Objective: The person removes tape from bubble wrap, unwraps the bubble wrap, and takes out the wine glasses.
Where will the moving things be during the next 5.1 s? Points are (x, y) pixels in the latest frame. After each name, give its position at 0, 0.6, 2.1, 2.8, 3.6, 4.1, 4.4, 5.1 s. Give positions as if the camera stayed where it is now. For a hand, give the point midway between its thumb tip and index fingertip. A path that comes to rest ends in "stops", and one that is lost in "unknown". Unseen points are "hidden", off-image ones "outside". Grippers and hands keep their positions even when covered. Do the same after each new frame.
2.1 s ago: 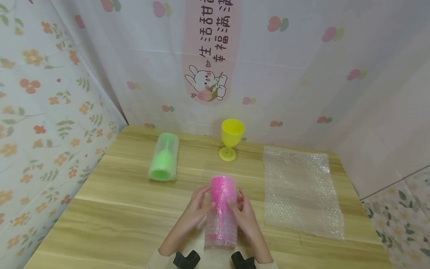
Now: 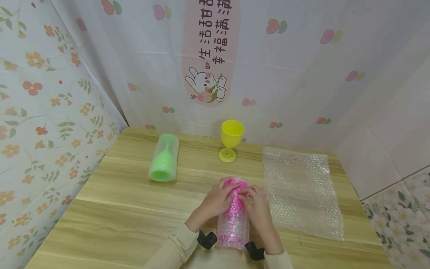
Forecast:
pink plastic wine glass: (235, 205) (230, 205) (222, 203) (223, 203) (228, 204) (219, 205) (214, 206) (209, 206)
clear bubble wrap sheet: (234, 217) (229, 215) (221, 215) (222, 215) (229, 217) stops
left hand: (240, 190) (233, 189) (222, 189) (225, 189) (235, 187) (225, 190) (219, 191) (208, 194)
right hand: (241, 196) (236, 194) (233, 191) (236, 191) (246, 189) (251, 192) (260, 197) (265, 207)

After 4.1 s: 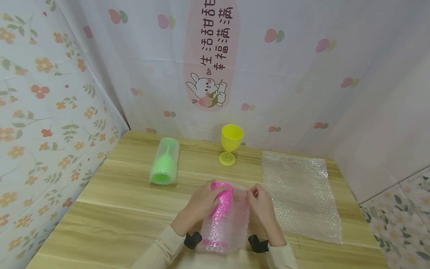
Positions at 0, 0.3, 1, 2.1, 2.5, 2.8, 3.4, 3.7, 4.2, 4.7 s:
pink plastic wine glass: (220, 207) (215, 208) (209, 208) (208, 208) (201, 207) (193, 206) (197, 203) (206, 196) (202, 197) (202, 197)
clear bubble wrap sheet: (226, 220) (229, 221) (227, 220) (222, 217) (217, 215) (211, 215) (214, 214) (213, 211) stops
left hand: (225, 192) (219, 193) (208, 196) (207, 194) (196, 195) (175, 201) (185, 200) (188, 195) (190, 190) (189, 191)
right hand: (251, 194) (260, 199) (265, 210) (230, 201) stops

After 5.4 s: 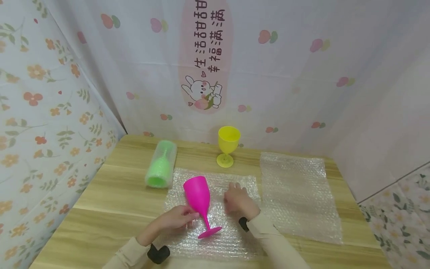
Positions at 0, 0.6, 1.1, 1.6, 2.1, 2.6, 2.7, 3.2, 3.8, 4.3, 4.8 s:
pink plastic wine glass: (200, 201) (202, 188) (198, 151) (203, 147) (204, 143) stops
clear bubble wrap sheet: (211, 213) (211, 213) (211, 213) (211, 213) (211, 213) (211, 213) (211, 213) (207, 213) (205, 214) (207, 212) (240, 211)
left hand: (199, 220) (210, 213) (206, 168) (206, 158) (206, 155) (196, 176) (190, 185) (164, 223) (159, 217) (156, 207) (173, 200)
right hand: (231, 210) (233, 207) (232, 207) (226, 200) (227, 200) (235, 205) (238, 207) (231, 209) (251, 187) (249, 203) (285, 213)

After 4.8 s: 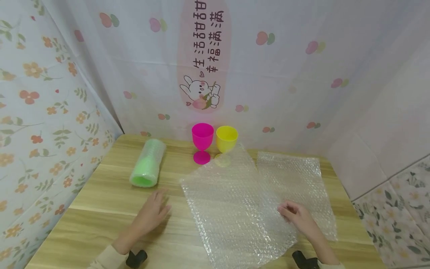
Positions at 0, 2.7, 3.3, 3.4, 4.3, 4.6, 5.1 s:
clear bubble wrap sheet: (239, 210) (299, 197) stops
green plastic wine glass: (147, 166) (147, 166) (150, 164) (150, 164) (187, 204) (191, 209) (200, 208)
clear bubble wrap sheet: (148, 163) (148, 163) (152, 161) (151, 162) (193, 204) (197, 210) (203, 214)
left hand: (172, 200) (229, 202) (147, 163) (149, 165) (187, 199) (189, 195) (182, 188)
right hand: (282, 211) (343, 205) (277, 195) (270, 197) (212, 198) (209, 204) (215, 206)

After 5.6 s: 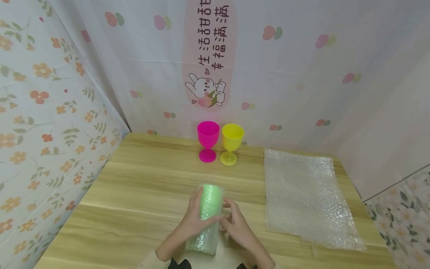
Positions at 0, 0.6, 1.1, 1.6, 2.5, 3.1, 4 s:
green plastic wine glass: (209, 211) (218, 211) (222, 212) (222, 213) (219, 217) (216, 219) (214, 217)
clear bubble wrap sheet: (207, 220) (217, 221) (223, 222) (222, 223) (218, 227) (215, 227) (213, 226)
left hand: (211, 201) (224, 206) (229, 209) (231, 209) (221, 209) (213, 202) (214, 197)
right hand: (222, 208) (225, 208) (230, 211) (233, 212) (230, 213) (228, 214) (238, 211)

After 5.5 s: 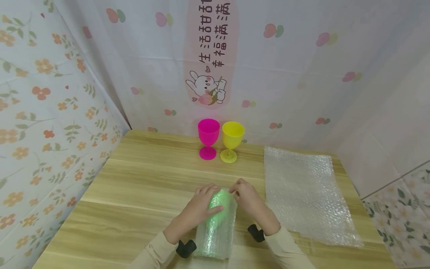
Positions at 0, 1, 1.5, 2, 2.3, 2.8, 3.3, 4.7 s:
green plastic wine glass: (216, 215) (209, 214) (209, 214) (209, 214) (208, 212) (200, 214) (189, 213) (194, 212)
clear bubble wrap sheet: (217, 223) (226, 224) (226, 224) (223, 224) (224, 224) (218, 224) (213, 223) (212, 215)
left hand: (224, 199) (214, 197) (214, 197) (212, 196) (226, 216) (190, 211) (179, 199) (182, 198)
right hand: (236, 195) (256, 200) (246, 198) (230, 222) (230, 223) (231, 223) (232, 220) (239, 214)

